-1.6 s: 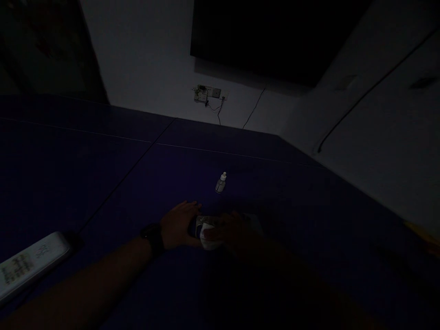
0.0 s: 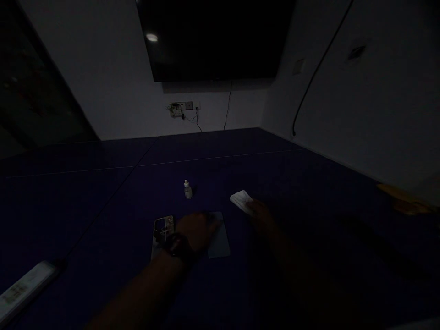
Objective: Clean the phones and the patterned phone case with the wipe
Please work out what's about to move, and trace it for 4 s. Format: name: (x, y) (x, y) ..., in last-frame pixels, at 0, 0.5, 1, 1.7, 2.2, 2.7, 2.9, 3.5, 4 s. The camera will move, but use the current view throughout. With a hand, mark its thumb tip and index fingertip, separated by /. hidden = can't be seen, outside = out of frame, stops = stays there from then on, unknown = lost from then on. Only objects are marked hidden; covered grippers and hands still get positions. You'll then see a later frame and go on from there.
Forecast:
white wipe: (242, 202) (242, 202) (243, 202) (225, 208) (220, 212) (219, 209) (218, 210) (217, 212) (230, 197)
blue smartphone with black screen: (218, 235) (216, 226) (217, 228) (219, 240) (218, 242) (219, 241) (219, 242) (219, 241) (220, 245)
left hand: (220, 223)/(206, 229) (221, 230)/(214, 223) (221, 216)/(223, 220) (205, 222)/(218, 216) (205, 223)/(210, 213) unknown

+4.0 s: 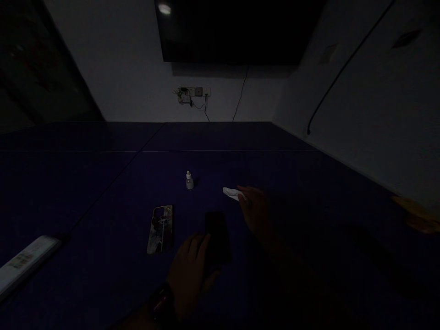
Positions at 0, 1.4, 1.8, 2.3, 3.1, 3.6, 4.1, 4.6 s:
white wipe: (233, 193) (207, 221) (209, 219) (215, 218) (209, 222) (214, 226) (214, 219) (209, 222)
left hand: (212, 268)/(210, 235) (221, 267)/(207, 229) (221, 266)/(207, 228) (219, 265)/(207, 227) (219, 267)/(207, 229) (220, 264)/(207, 227) stops
right hand: (237, 198)/(234, 194) (220, 233)/(206, 222) (222, 232)/(208, 221) (220, 230)/(207, 220) (222, 232)/(207, 223) (223, 237)/(208, 226) (222, 230)/(209, 222) (221, 233)/(207, 225)

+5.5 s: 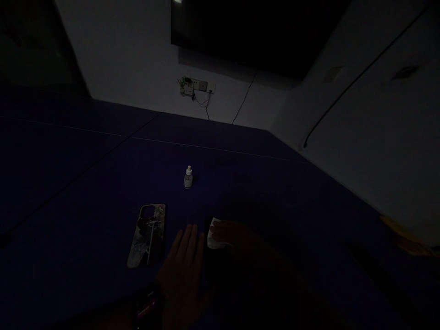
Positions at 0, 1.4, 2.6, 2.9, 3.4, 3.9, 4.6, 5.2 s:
white wipe: (216, 235) (226, 225) (219, 224) (223, 226) (221, 238) (228, 236) (233, 241) (222, 251)
right hand: (224, 246)/(208, 234) (236, 239)/(220, 226) (230, 241)/(214, 228) (233, 240)/(217, 228) (228, 253)/(221, 240) (237, 253)/(221, 241) (235, 265)/(224, 250) (231, 263)/(223, 249)

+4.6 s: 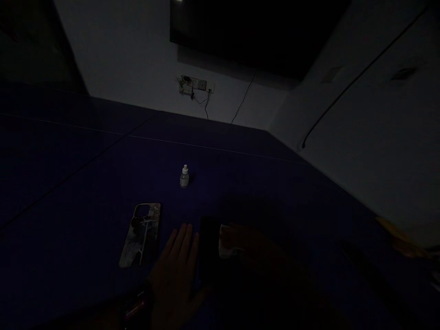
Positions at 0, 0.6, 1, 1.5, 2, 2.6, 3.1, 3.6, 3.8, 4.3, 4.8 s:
white wipe: (228, 241) (217, 251) (207, 242) (204, 246) (212, 251) (211, 235) (205, 241) (221, 237) (226, 251) (228, 240) (217, 239)
right hand: (229, 265)/(218, 250) (225, 263)/(217, 249) (221, 263)/(202, 245) (217, 262)/(198, 250) (221, 262)/(203, 255) (223, 254)/(203, 241) (220, 257)/(200, 246) (229, 259)/(217, 245) (231, 262)/(219, 248) (231, 259)/(220, 245) (223, 263)/(215, 247)

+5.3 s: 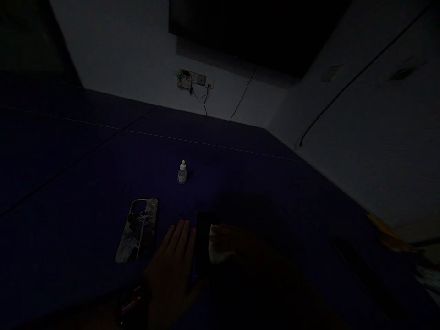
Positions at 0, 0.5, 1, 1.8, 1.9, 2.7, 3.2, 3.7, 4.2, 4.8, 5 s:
white wipe: (218, 244) (221, 232) (216, 229) (211, 256) (216, 245) (226, 246) (219, 240) (219, 259) (219, 263) (204, 261) (221, 262)
right hand: (219, 255)/(212, 242) (230, 244)/(215, 234) (230, 244)/(212, 230) (222, 264)/(201, 258) (224, 258)/(204, 250) (234, 253)/(215, 246) (231, 251)/(212, 242) (236, 273)/(215, 255) (227, 277)/(208, 266) (222, 281)/(201, 266) (228, 272)/(207, 263)

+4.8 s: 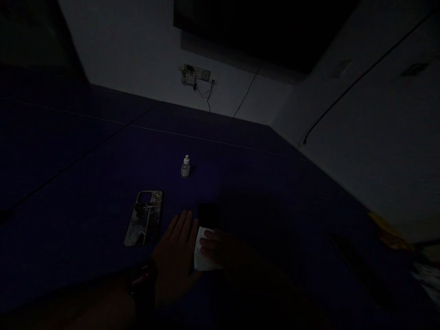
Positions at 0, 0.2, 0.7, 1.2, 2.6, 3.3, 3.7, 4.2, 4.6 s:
white wipe: (206, 249) (222, 250) (231, 246) (217, 247) (228, 251) (223, 259) (221, 258) (223, 223) (222, 236)
right hand: (222, 267)/(202, 254) (228, 259)/(208, 251) (232, 270)/(223, 253) (227, 272)/(218, 255) (233, 268)/(218, 255) (228, 268)/(219, 252) (233, 264)/(216, 256) (237, 233)/(221, 221) (231, 247)/(214, 237)

